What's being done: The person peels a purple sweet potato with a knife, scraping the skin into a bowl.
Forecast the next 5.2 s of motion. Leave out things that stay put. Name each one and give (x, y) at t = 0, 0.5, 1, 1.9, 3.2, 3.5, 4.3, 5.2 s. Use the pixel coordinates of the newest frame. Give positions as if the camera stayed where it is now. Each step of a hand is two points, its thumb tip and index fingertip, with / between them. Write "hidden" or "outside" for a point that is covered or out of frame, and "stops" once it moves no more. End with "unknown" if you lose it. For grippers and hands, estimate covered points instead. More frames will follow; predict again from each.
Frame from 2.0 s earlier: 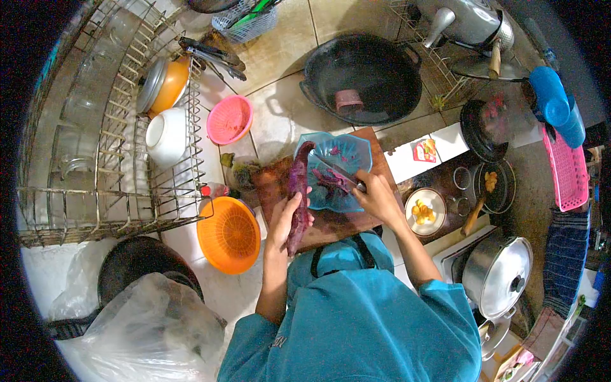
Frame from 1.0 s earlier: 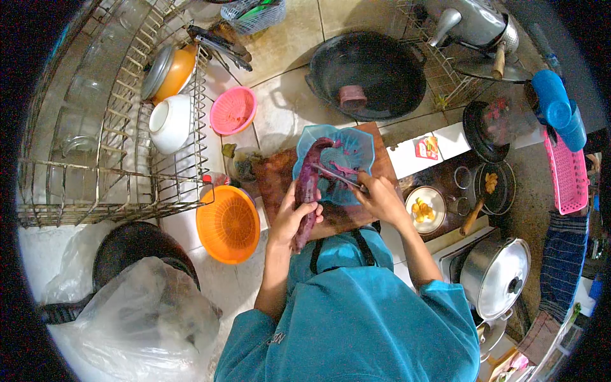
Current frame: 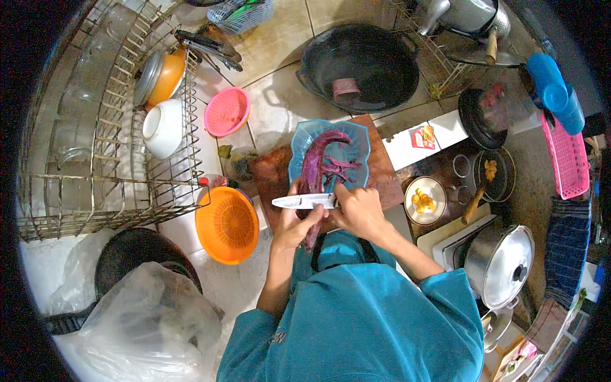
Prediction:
kitchen knife: (316, 202) (315, 198) (314, 195) (315, 196) (313, 193) (314, 190) (319, 169) (321, 179)
left hand: (324, 207)/(313, 180) (325, 203)/(312, 175) (327, 199)/(316, 181) (321, 202)/(316, 185) (321, 197)/(319, 188) (325, 194)/(321, 186) (331, 188)/(329, 190) (340, 185)/(333, 180)
right hand: (331, 208)/(343, 198) (333, 206)/(346, 197) (337, 196)/(344, 194) (337, 196)/(346, 192) (332, 197)/(342, 188) (335, 192)/(345, 188) (341, 171)/(347, 168) (344, 185)/(348, 177)

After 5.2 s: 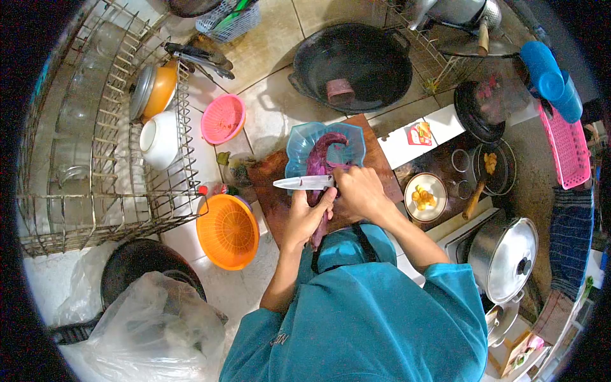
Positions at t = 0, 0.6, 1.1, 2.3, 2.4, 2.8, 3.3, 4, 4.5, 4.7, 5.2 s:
purple sweet potato: (316, 192) (314, 179) (312, 167) (316, 185) (317, 186) (316, 185) (315, 186) (316, 187) (307, 186) (297, 184) (293, 183)
kitchen knife: (316, 182) (324, 171) (314, 177) (321, 170) (321, 170) (320, 169) (327, 163) (335, 155) (337, 152) (334, 160) (331, 175)
left hand: (333, 189)/(327, 183) (335, 181)/(327, 172) (327, 186)/(325, 182) (330, 198)/(325, 184) (331, 197)/(325, 184) (330, 196)/(325, 188) (329, 196)/(325, 189) (331, 197)/(322, 193) (322, 195)/(315, 188) (309, 192)/(304, 182) (297, 189)/(302, 179)
right hand: (339, 188)/(343, 180) (343, 176)/(349, 170) (335, 182)/(340, 173) (342, 176)/(346, 170) (343, 172)/(348, 167) (341, 166)/(347, 165) (346, 159)/(351, 159) (321, 168)/(324, 164) (327, 168)/(327, 165) (333, 176)/(333, 170) (340, 182)/(339, 171)

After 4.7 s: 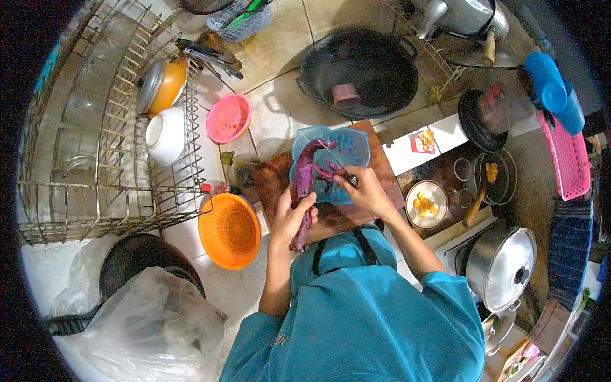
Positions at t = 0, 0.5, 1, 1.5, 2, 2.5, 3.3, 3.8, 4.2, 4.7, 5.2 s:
purple sweet potato: (303, 186) (299, 185) (297, 185) (304, 183) (302, 183) (305, 184) (314, 187) (312, 185) (309, 182) (312, 189) (316, 186)
kitchen knife: (340, 164) (337, 178) (336, 178) (343, 174) (340, 168) (339, 169) (320, 203) (317, 198) (315, 195) (319, 207) (321, 201)
left hand: (314, 194)/(310, 184) (303, 191)/(308, 181) (310, 192)/(298, 181) (298, 187)/(301, 170) (315, 195)/(301, 176) (315, 201)/(312, 187) (318, 210)/(313, 186) (317, 203)/(312, 189) (315, 200)/(311, 198) (317, 219)/(310, 185) (322, 208)/(307, 176)
right hand: (339, 180)/(338, 174) (345, 186)/(344, 175) (341, 187)/(347, 182) (344, 183)/(349, 182) (349, 178)/(349, 182) (354, 176)/(359, 193) (328, 213)/(352, 197) (326, 208)/(348, 188) (322, 205)/(350, 190) (327, 217)/(354, 198) (332, 211)/(357, 194)

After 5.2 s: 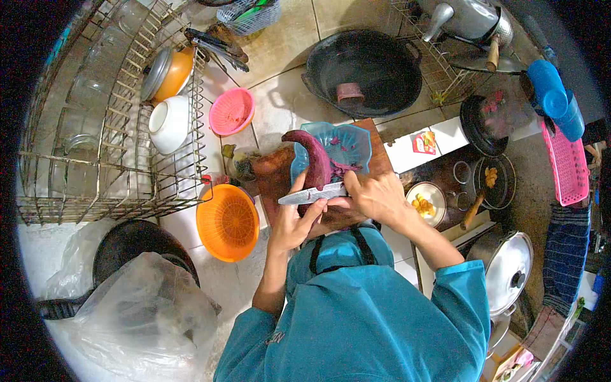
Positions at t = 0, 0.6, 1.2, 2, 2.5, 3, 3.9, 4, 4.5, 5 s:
purple sweet potato: (319, 178) (319, 176) (316, 183) (342, 194) (308, 173) (315, 173) (312, 170) (313, 171) (314, 172) (318, 172)
kitchen knife: (323, 193) (323, 188) (321, 201) (336, 165) (329, 183) (322, 185) (320, 183) (321, 186) stops
left hand: (324, 199)/(310, 167) (326, 196)/(321, 174) (322, 210)/(315, 189) (345, 212)/(340, 193) (322, 197)/(315, 173) (318, 193)/(312, 174) (319, 192)/(312, 185) (321, 197)/(315, 182) (323, 199)/(309, 171) (324, 198)/(318, 186)
right hand: (333, 203)/(359, 187) (332, 199)/(359, 183) (331, 212)/(355, 189) (342, 179)/(372, 163) (335, 194)/(357, 178) (327, 197)/(355, 183) (328, 194)/(356, 177) (329, 196)/(356, 177) (334, 201)/(362, 181) (333, 199)/(362, 181)

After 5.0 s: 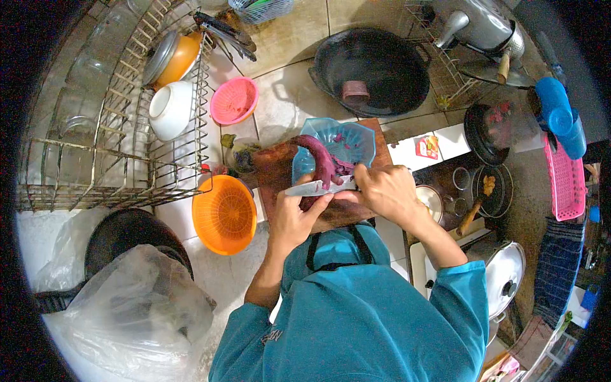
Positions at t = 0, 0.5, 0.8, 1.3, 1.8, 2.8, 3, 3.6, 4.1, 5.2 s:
purple sweet potato: (325, 170) (322, 170) (323, 170) (324, 169) (324, 168) (324, 171) (325, 171) (327, 172) (324, 169) (339, 190)
kitchen knife: (329, 185) (327, 187) (327, 188) (329, 187) (331, 184) (333, 187) (333, 186) (335, 181) (333, 177) (348, 176)
left hand: (329, 197)/(323, 183) (328, 197)/(318, 181) (325, 200)/(318, 173) (331, 194)/(324, 178) (330, 195)/(320, 181) (331, 197)/(322, 189) (331, 198)/(320, 185) (318, 193)/(316, 185) (322, 186)/(318, 180) (341, 202)/(330, 191)
right hand: (339, 199)/(369, 182) (338, 199)/(367, 179) (338, 201)/(370, 181) (340, 198)/(371, 181) (342, 197)/(373, 179) (343, 201)/(376, 182) (342, 199)/(375, 182) (344, 195)/(375, 179) (339, 191)/(372, 178) (353, 184)/(373, 179)

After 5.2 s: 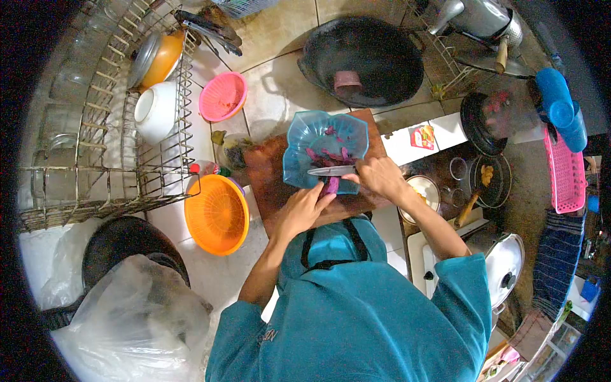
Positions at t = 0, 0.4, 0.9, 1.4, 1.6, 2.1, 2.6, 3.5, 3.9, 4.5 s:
purple sweet potato: (331, 186) (316, 189) (321, 194) (326, 198) (324, 197) (325, 198) (323, 199) (326, 199) stops
kitchen knife: (340, 171) (331, 175) (323, 178) (323, 181) (332, 178) (325, 181) (329, 176) (320, 177) (323, 176) (337, 166)
left hand: (333, 198)/(322, 186) (326, 192)/(319, 178) (329, 201)/(320, 181) (334, 206)/(325, 187) (329, 208)/(317, 194) (332, 209)/(323, 189) (327, 214)/(315, 202) (329, 213)/(318, 204) (329, 214)/(319, 203) (330, 218)/(320, 205)
right hand: (345, 179)/(366, 173) (337, 183)/(358, 176) (328, 187)/(351, 178) (328, 190)/(351, 180) (338, 186)/(360, 176) (334, 190)/(354, 177) (335, 184)/(357, 171) (331, 185)/(353, 173) (335, 181)/(352, 174) (343, 171)/(362, 173)

